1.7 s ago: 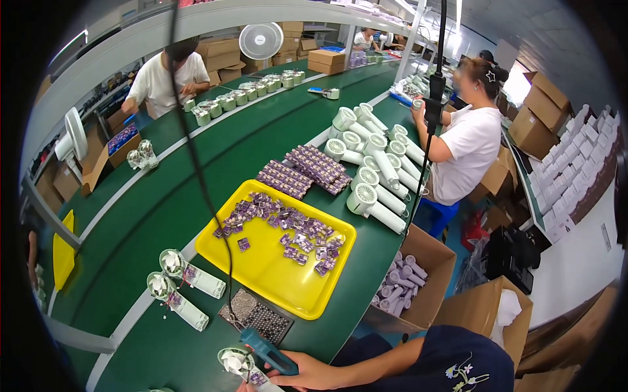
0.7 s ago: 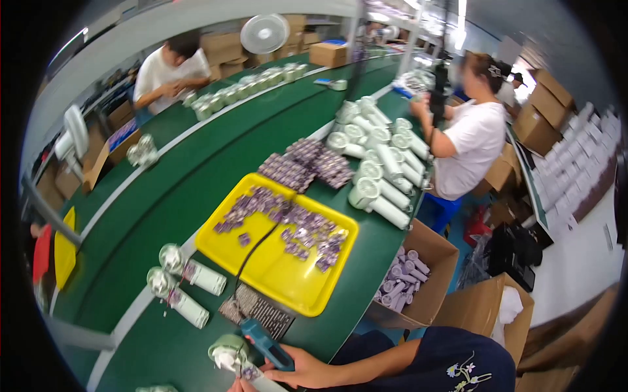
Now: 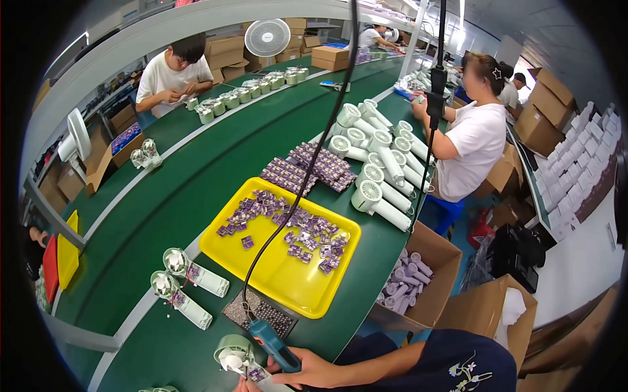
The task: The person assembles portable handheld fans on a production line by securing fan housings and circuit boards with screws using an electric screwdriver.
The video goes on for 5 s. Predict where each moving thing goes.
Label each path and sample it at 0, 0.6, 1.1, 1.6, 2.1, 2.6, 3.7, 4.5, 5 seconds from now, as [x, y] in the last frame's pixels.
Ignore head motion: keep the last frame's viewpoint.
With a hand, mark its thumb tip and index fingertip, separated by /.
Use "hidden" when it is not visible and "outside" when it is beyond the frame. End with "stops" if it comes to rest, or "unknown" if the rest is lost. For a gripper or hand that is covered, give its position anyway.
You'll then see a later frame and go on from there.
teal electric screwdriver: [275, 347] [276, 342] [292, 326] [278, 339] [285, 335] [293, 326] [285, 208] [258, 347] [259, 356]
mint green fan housing: [250, 367] [251, 364] [266, 354] [254, 367] [199, 352] [173, 316] [171, 322] stops
mint green fan housing: hidden hidden outside outside outside outside [251, 372] [260, 368] [262, 370]
left hand: [250, 384]/[248, 383] [250, 380]/[248, 378] [260, 371]/[258, 370] [250, 380]/[248, 377] [194, 362]/[192, 360] [165, 321]/[161, 320] [244, 377]/[242, 373] [247, 369]/[243, 369] [252, 371]/[244, 370]
right hand: [272, 378]/[266, 365] [271, 374]/[270, 363] [282, 368]/[281, 355] [271, 372]/[271, 360] [280, 366]/[276, 353] [288, 354]/[283, 345] [299, 224]/[296, 211] [271, 364]/[257, 343] [276, 366]/[253, 350]

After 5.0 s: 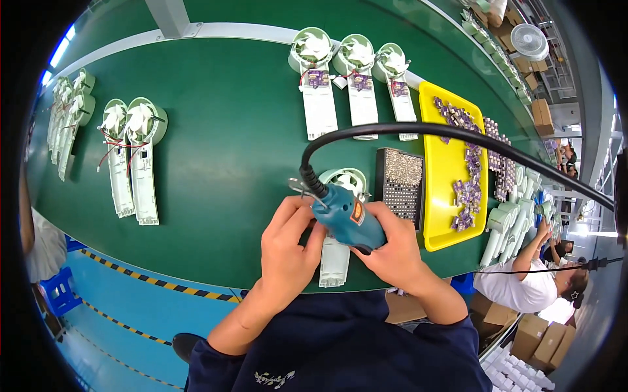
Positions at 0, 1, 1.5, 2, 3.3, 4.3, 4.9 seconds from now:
teal electric screwdriver: [348, 218] [511, 255] [503, 254] [498, 261] [472, 302] [405, 224] [393, 229]
mint green fan housing: [338, 233] [334, 228] [339, 229] [345, 230] [361, 231] [362, 247] [247, 67]
small purple circuit board: [347, 233] [338, 231] [344, 233] [349, 234] [365, 234] [365, 260] [249, 62]
left hand: [321, 221]/[318, 212] [328, 242]/[331, 223] unknown
right hand: [346, 242]/[356, 209] [516, 302]/[527, 229] [505, 298]/[490, 229] [492, 305]/[476, 231] [456, 347]/[445, 282] [367, 257]/[368, 245] [370, 248]/[366, 239]

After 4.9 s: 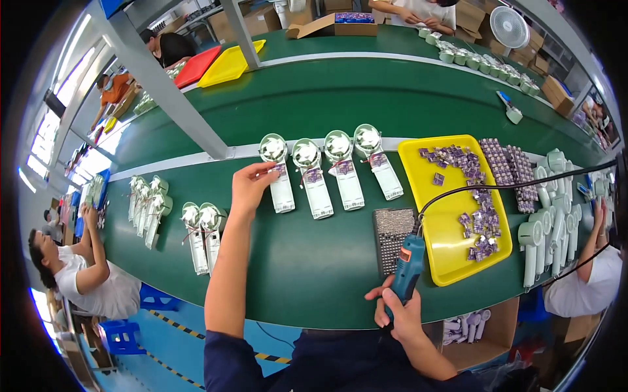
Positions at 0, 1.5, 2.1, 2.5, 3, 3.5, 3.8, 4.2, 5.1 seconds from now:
teal electric screwdriver: [407, 271] [485, 199] [464, 196] [348, 265] [343, 275] [331, 276] [320, 272] [358, 257] [479, 271]
mint green fan housing: [212, 233] [320, 263] [317, 284] [327, 283] [335, 283] [336, 277] [328, 279] [336, 283] [369, 275]
small purple circuit board: hidden hidden [440, 224] [336, 283] hidden hidden hidden [337, 280] [371, 277]
left hand: [280, 171]/[279, 162] [307, 269]/[315, 262] [305, 278]/[300, 267] [322, 272]/[313, 269] [326, 278]/[317, 273] [321, 281]/[322, 266] [321, 284]/[317, 263] [334, 287]/[330, 272] [367, 286]/[363, 271]
right hand: [386, 290]/[386, 283] [474, 222]/[484, 210] [445, 228]/[457, 211] [345, 288]/[351, 260] [342, 295]/[346, 269] [353, 294]/[347, 264] [340, 293]/[335, 264] [357, 292]/[364, 256] [484, 319]/[458, 252]

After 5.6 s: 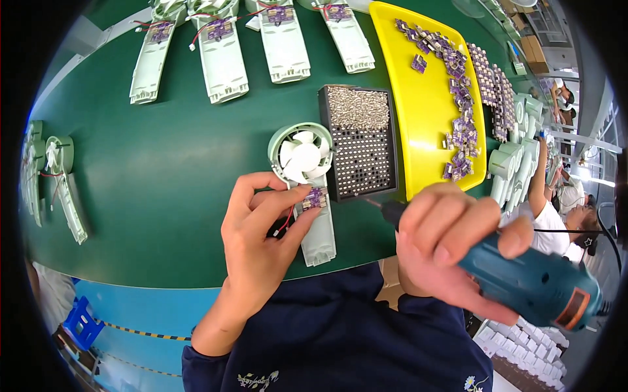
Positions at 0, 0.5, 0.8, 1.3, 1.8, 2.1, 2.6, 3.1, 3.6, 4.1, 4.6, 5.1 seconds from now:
teal electric screwdriver: [510, 274] [480, 310] [470, 312] [469, 315] [488, 275] [395, 188] [387, 188] [359, 178] [368, 190] [337, 197] [441, 44] [425, 59]
mint green fan housing: [310, 195] [315, 194] [318, 192] [320, 193] [315, 191] [326, 213] [329, 221] [150, 178] [97, 70] [111, 63] stops
mint green fan housing: [66, 187] [66, 187] [66, 187] [66, 187] [66, 187] [66, 187] [66, 187] [66, 187] [66, 187] [62, 193] [143, 188] [278, 208]
small purple circuit board: [314, 199] [318, 197] [320, 196] [322, 197] [314, 196] [329, 227] [333, 240] [143, 190] [94, 66] [111, 59] stops
left hand: [310, 213]/[303, 192] [311, 212]/[306, 189] [316, 211]/[308, 191] [316, 209]/[309, 192] [314, 208]/[309, 185] [324, 238]/[317, 218] [326, 251]/[325, 236] [173, 179]/[160, 157] [110, 75]/[106, 53] [60, 190]/[50, 178] [119, 182]/[121, 187] [268, 206]/[266, 201]
right hand: [497, 342]/[515, 248] [453, 368]/[455, 278] [449, 369]/[451, 283] [451, 370]/[446, 274] [471, 329]/[473, 231] [354, 228]/[359, 200] [343, 231]/[346, 216] [318, 214]/[320, 202] [333, 217]/[334, 203] [328, 231]/[328, 209] [424, 70]/[437, 62] [428, 88]/[444, 74]

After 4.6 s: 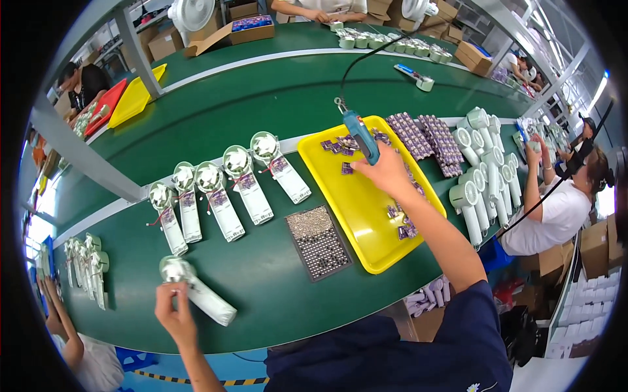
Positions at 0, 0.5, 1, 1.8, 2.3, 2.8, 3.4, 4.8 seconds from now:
teal electric screwdriver: [361, 137] [354, 157] [352, 162] [305, 282] [305, 285] [418, 240] [399, 247] [348, 317]
mint green fan housing: [196, 290] [282, 294] [287, 296] [303, 293] [303, 293] [296, 294] [295, 294] [303, 281]
small purple circuit board: hidden hidden hidden hidden hidden [295, 295] [296, 296] [303, 282]
left hand: [179, 286]/[181, 290] [275, 293]/[272, 290] [281, 294]/[276, 291] [284, 291]/[277, 283] [297, 301]/[288, 292] [296, 304]/[289, 292] [296, 307]/[288, 294] [304, 292]/[295, 277]
right hand: [357, 166]/[366, 152] [365, 178]/[372, 159] [353, 191]/[359, 172] [312, 300]/[305, 274] [314, 303]/[306, 275] [455, 263]/[385, 215] [422, 290]/[365, 234] [360, 357]/[310, 296]

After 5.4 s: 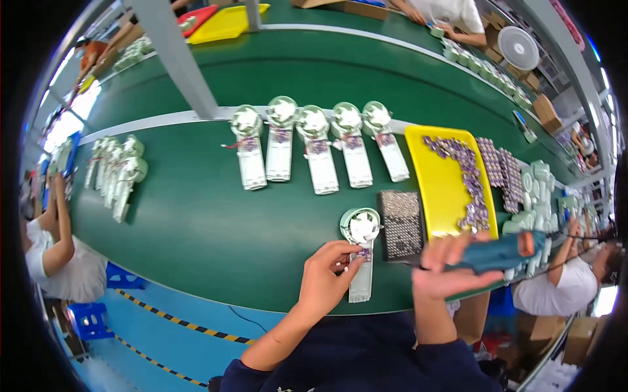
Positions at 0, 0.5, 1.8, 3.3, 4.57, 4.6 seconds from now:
teal electric screwdriver: [486, 255] [473, 266] [443, 270] [463, 217] [375, 269] [373, 271]
mint green fan housing: [361, 254] [213, 144] [220, 135] stops
mint green fan housing: [128, 188] [128, 188] [128, 188] [373, 263] [359, 263] [359, 263]
small purple circuit board: [363, 255] [213, 141] [223, 130] stops
left hand: [359, 261]/[358, 249] [211, 144]/[210, 135] [146, 144]/[137, 150] [324, 273]/[333, 266] [355, 271]/[355, 257] [353, 273]/[355, 258]
right hand: [502, 284]/[479, 234] [486, 281]/[462, 251] [455, 284]/[419, 263] [462, 235]/[471, 217] [381, 285]/[384, 255] [382, 285]/[382, 256]

